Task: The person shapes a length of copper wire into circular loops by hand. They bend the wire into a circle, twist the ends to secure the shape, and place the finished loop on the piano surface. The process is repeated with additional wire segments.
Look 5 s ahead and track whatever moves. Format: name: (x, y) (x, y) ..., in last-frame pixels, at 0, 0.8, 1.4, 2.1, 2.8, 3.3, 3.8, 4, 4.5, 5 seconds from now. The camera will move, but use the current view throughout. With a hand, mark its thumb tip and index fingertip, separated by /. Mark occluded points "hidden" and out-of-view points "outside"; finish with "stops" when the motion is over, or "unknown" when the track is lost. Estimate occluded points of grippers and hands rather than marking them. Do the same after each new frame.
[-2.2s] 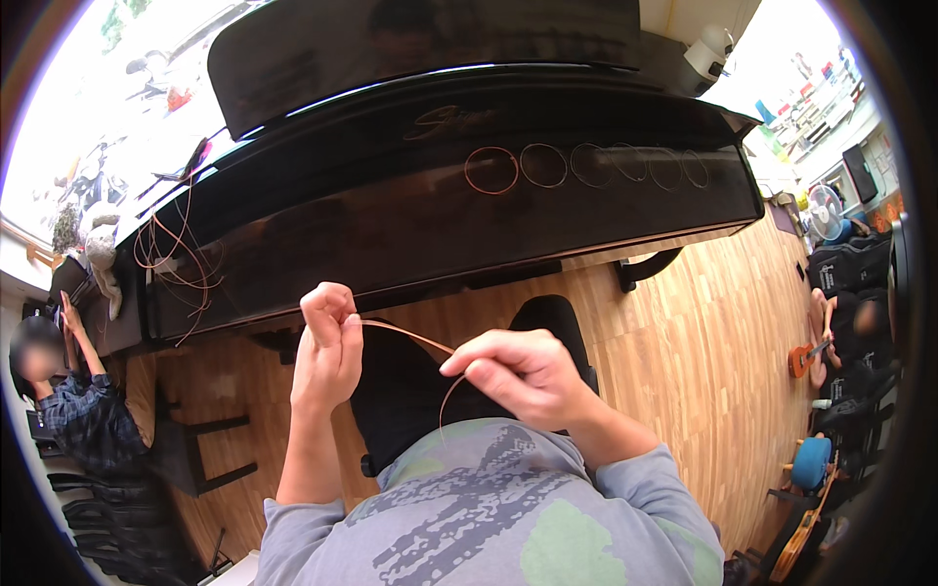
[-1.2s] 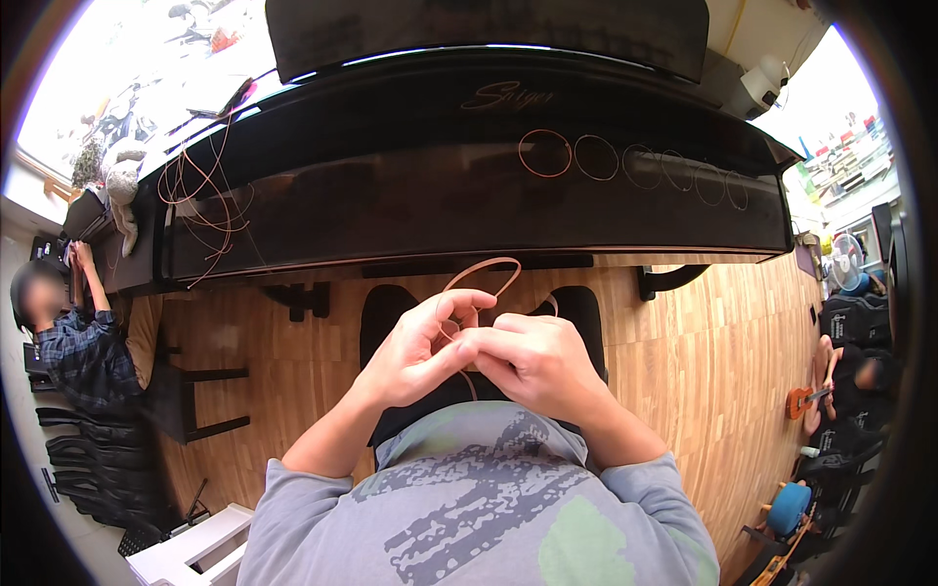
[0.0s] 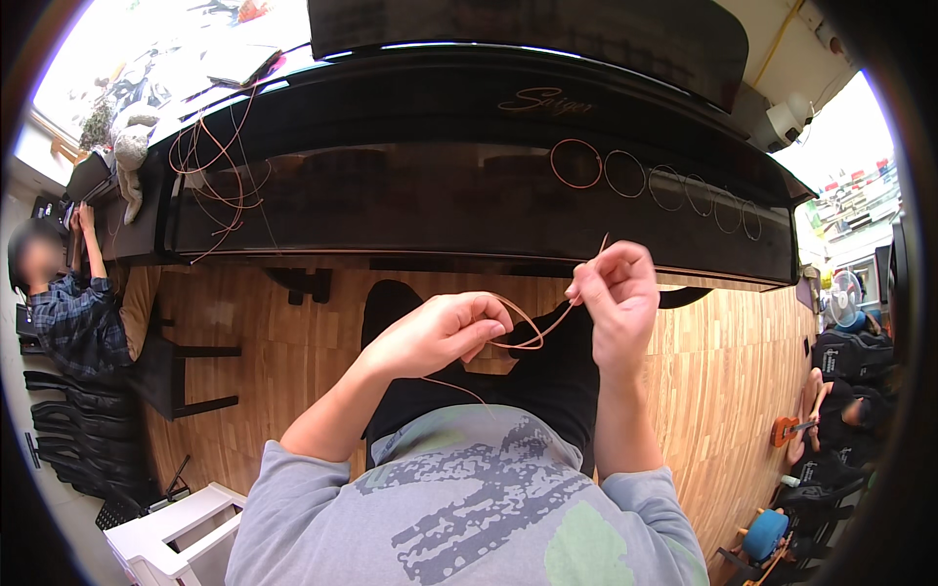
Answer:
copper wire string: (520, 325) (494, 291) (516, 306) (501, 307) (498, 299) (505, 319) (523, 286) (527, 291) (514, 310) (499, 317)
left hand: (502, 323)/(506, 330) (482, 285)/(488, 293) (510, 333)/(509, 333) (482, 270)/(477, 285) (477, 266)/(482, 257) (501, 286)/(508, 270) (498, 295)/(495, 251) (491, 294)/(489, 285) (489, 327)/(466, 302) (477, 319)/(472, 280)
right hand: (585, 265)/(597, 253) (595, 274)/(580, 264) (515, 320)/(517, 268) (629, 249)/(616, 248) (640, 326)/(606, 336) (531, 296)/(512, 298) (553, 268)/(532, 265) (556, 278)/(535, 272) (540, 305)/(519, 300) (523, 306)/(504, 300)

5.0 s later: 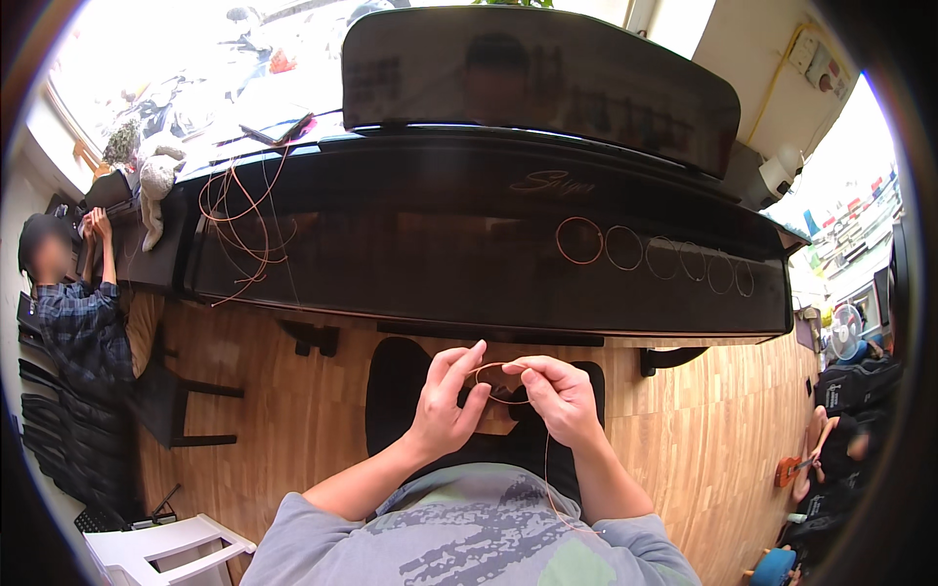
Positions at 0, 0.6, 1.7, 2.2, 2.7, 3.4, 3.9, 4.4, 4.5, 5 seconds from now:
copper wire string: (506, 382) (523, 351) (532, 356) (499, 403) (473, 366) (491, 370) (511, 368) (548, 325) (545, 329) (567, 334)
left hand: (485, 383)/(483, 348) (453, 347)/(457, 340) (429, 322)/(430, 300) (495, 379)/(497, 372) (449, 332)/(458, 339) (465, 340)/(467, 345) (480, 337)/(485, 348) (499, 336)/(505, 342) (496, 333)/(502, 336) (519, 362)/(524, 348)
right hand: (528, 373)/(511, 367) (563, 349)/(538, 343) (558, 355)/(533, 358) (514, 383)/(495, 378) (516, 410)/(500, 377) (577, 404)/(564, 405) (558, 398)/(558, 384) (530, 374)/(535, 354) (537, 371)/(543, 336) (496, 422)/(497, 370)

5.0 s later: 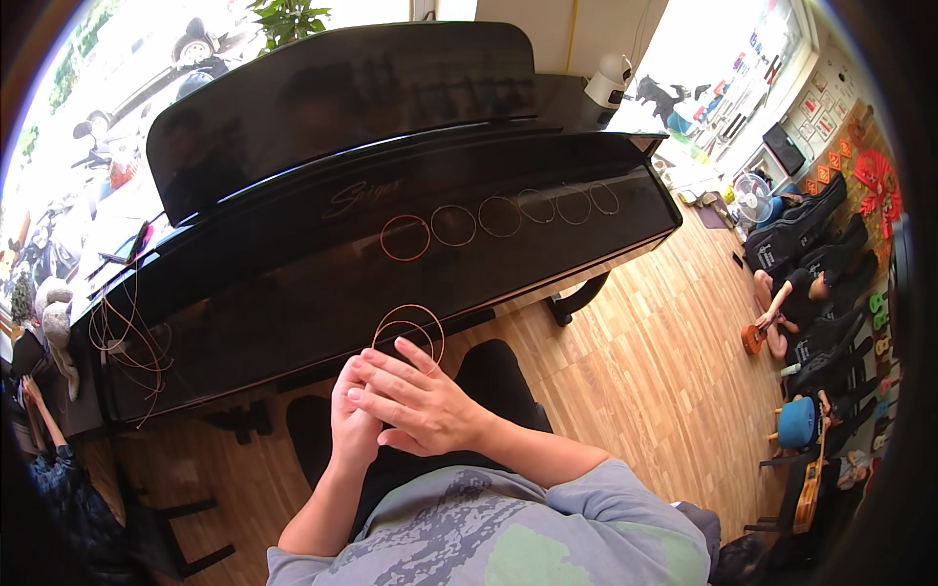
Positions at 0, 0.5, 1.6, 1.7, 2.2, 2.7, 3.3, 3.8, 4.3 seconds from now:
copper wire string: (407, 334) (383, 346) (377, 361) (374, 348) (367, 386) (366, 425) (373, 399) (365, 394) (396, 378)
left hand: (376, 378)/(378, 362) (370, 372)/(376, 374) (342, 390)/(342, 400) (340, 391)/(338, 402) (340, 401)/(352, 392) (335, 380)/(354, 385) (344, 384)/(358, 390) (337, 381)/(348, 381) (367, 410)/(364, 389)
right hand: (377, 439)/(352, 394) (407, 418)/(407, 404) (409, 335)/(403, 352) (409, 321)/(399, 340) (384, 349)/(381, 370) (366, 380)/(365, 386) (407, 369)/(399, 370) (403, 379)/(402, 376) (411, 344)/(398, 356)

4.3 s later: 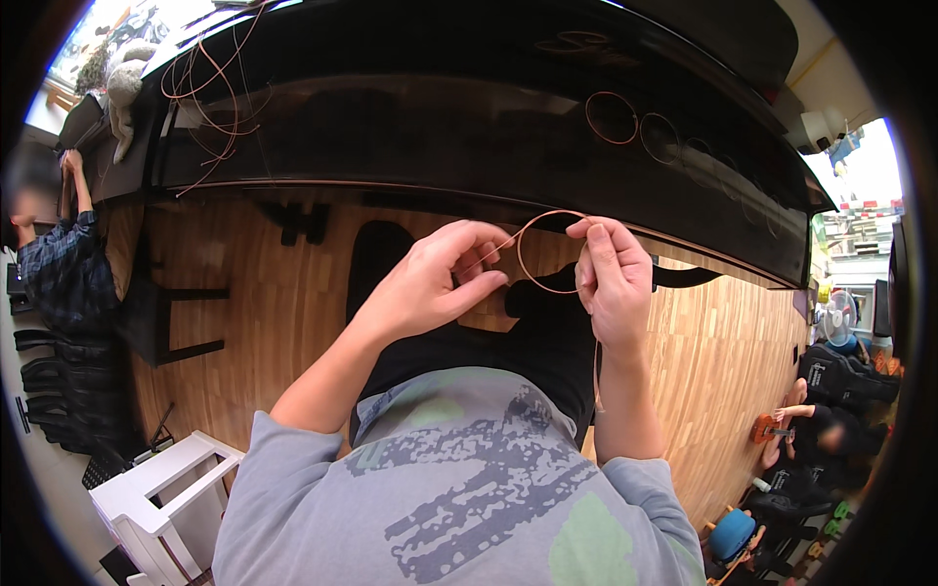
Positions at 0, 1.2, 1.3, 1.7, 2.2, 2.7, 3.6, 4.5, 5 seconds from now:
copper wire string: (554, 252) (529, 254) (526, 253) (523, 255) (515, 278) (497, 270) (558, 215) (540, 230) (518, 227)
left hand: (496, 270)/(503, 245) (377, 197)/(386, 249) (377, 197)/(385, 248) (389, 195)/(391, 246) (490, 226)/(520, 227) (507, 234)/(543, 254) (501, 277)/(515, 292) (500, 206)/(522, 199) (481, 182)/(508, 199)
right hand: (597, 226)/(571, 230) (579, 243)/(557, 240) (578, 244)/(556, 239) (573, 244)/(552, 237) (550, 249)/(529, 236) (547, 239)/(539, 217) (609, 209)/(597, 200) (577, 219)/(565, 202) (571, 241)/(554, 211)

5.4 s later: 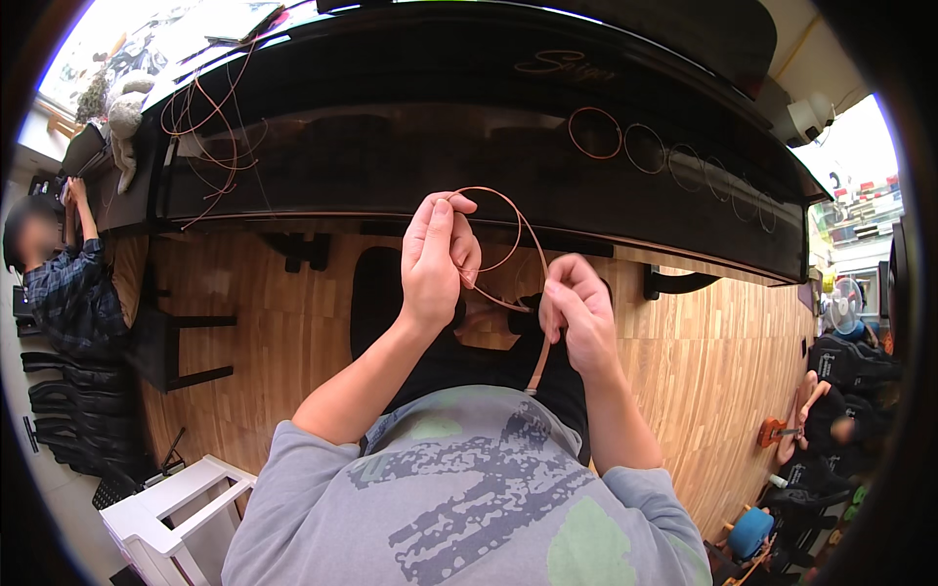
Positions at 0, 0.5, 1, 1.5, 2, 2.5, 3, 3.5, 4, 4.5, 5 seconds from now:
copper wire string: (492, 234) (512, 270) (533, 300) (544, 319) (545, 306) (542, 298) (548, 304) (548, 280) (545, 274) (545, 287) (559, 271)
left hand: (439, 202)/(472, 209) (475, 225)/(502, 246) (509, 282)/(516, 277) (524, 298)/(538, 282) (525, 277)/(535, 286) (528, 255)/(536, 274) (516, 256)/(528, 273) (544, 343)/(541, 326) (535, 320)/(540, 303) (514, 247)/(529, 240) (487, 305)/(500, 294)
right hand: (552, 283)/(544, 291) (560, 271)/(524, 277) (550, 304)/(547, 324) (550, 299)/(557, 313) (572, 259)/(567, 279) (588, 239)/(571, 277) (579, 241)/(574, 281) (604, 225)/(597, 268) (606, 225)/(595, 266) (585, 233)/(582, 272) (615, 219)/(609, 260)

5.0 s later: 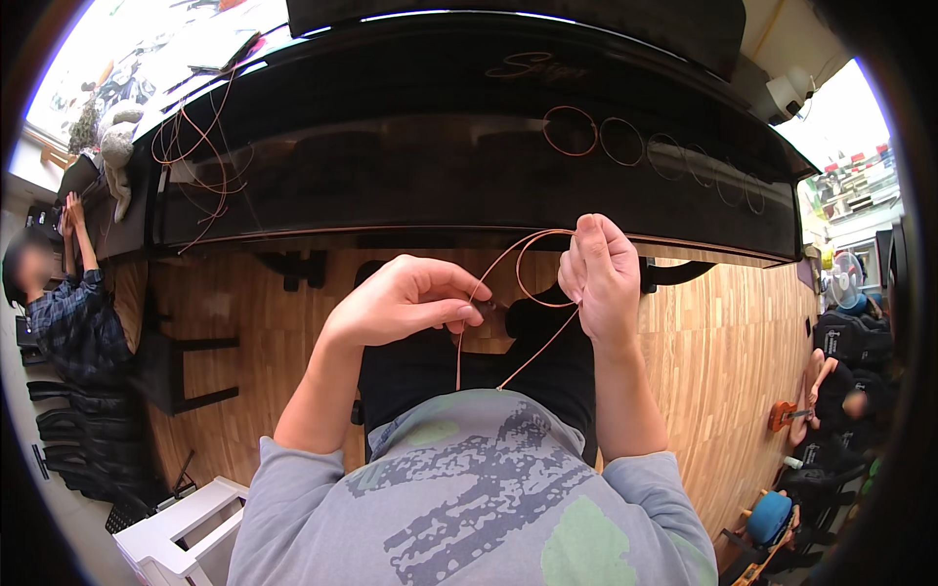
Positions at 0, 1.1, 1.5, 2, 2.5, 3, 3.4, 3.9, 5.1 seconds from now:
copper wire string: (539, 270) (541, 254) (553, 254) (532, 261) (526, 255) (522, 250) (543, 248) (513, 273) (532, 257)
left hand: (471, 309)/(484, 297) (522, 298)/(515, 260) (478, 270)/(497, 266) (487, 282)/(495, 275) (502, 272)/(491, 265) (498, 260)/(491, 260) (489, 268)/(487, 238) (504, 232)/(511, 259) (495, 249)/(508, 262)
right hand: (591, 213)/(588, 255) (595, 219)/(574, 254) (618, 212)/(598, 247) (588, 223)/(575, 262) (576, 226)/(562, 257) (575, 223)/(559, 260) (603, 217)/(582, 248) (547, 231)/(533, 254) (594, 228)/(582, 213)

